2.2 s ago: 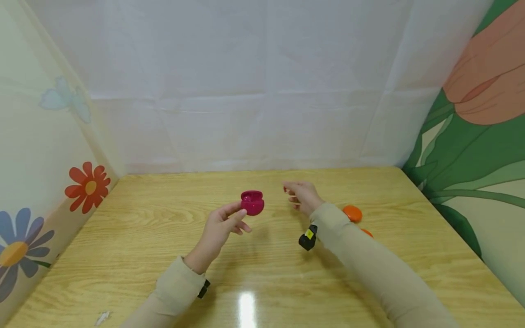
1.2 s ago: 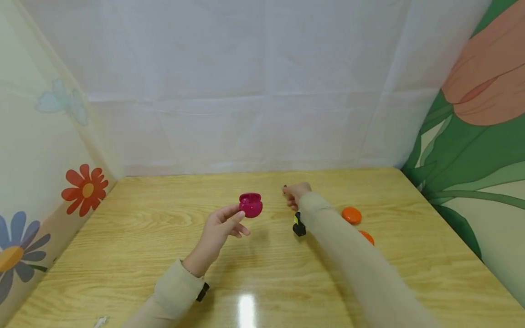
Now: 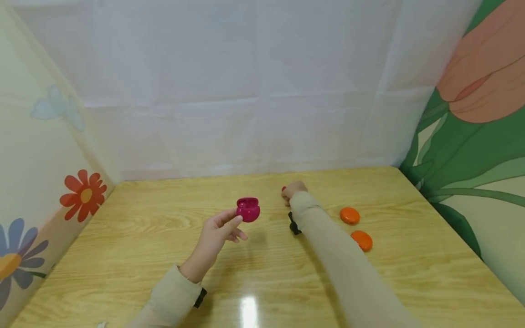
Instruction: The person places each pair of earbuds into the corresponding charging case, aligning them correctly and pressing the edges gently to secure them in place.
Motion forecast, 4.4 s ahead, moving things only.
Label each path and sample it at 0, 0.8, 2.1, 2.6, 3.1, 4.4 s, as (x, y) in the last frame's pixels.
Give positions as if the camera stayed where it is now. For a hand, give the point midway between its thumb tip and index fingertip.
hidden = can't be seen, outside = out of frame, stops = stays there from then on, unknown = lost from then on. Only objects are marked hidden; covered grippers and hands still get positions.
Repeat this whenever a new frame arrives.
magenta earbud: (284, 189) (281, 183) (274, 190) (267, 190) (261, 193) hidden
right hand: (288, 197) (285, 188) (275, 192) (268, 192) stops

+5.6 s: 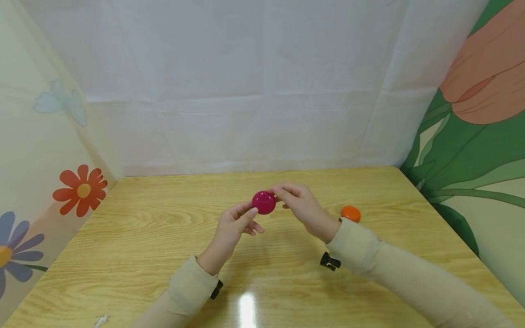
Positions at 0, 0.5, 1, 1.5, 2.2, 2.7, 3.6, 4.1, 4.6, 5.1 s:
magenta earbud charging case: (263, 202) (272, 203) (286, 202) (299, 199) (319, 200) (329, 199) (340, 195) (343, 194) stops
left hand: (263, 207) (270, 207) (286, 206) (298, 203) (318, 201) (329, 200) (340, 195) (343, 195) stops
right hand: (274, 190) (281, 196) (297, 201) (310, 199) (330, 198) (341, 197) (351, 194) (355, 194) stops

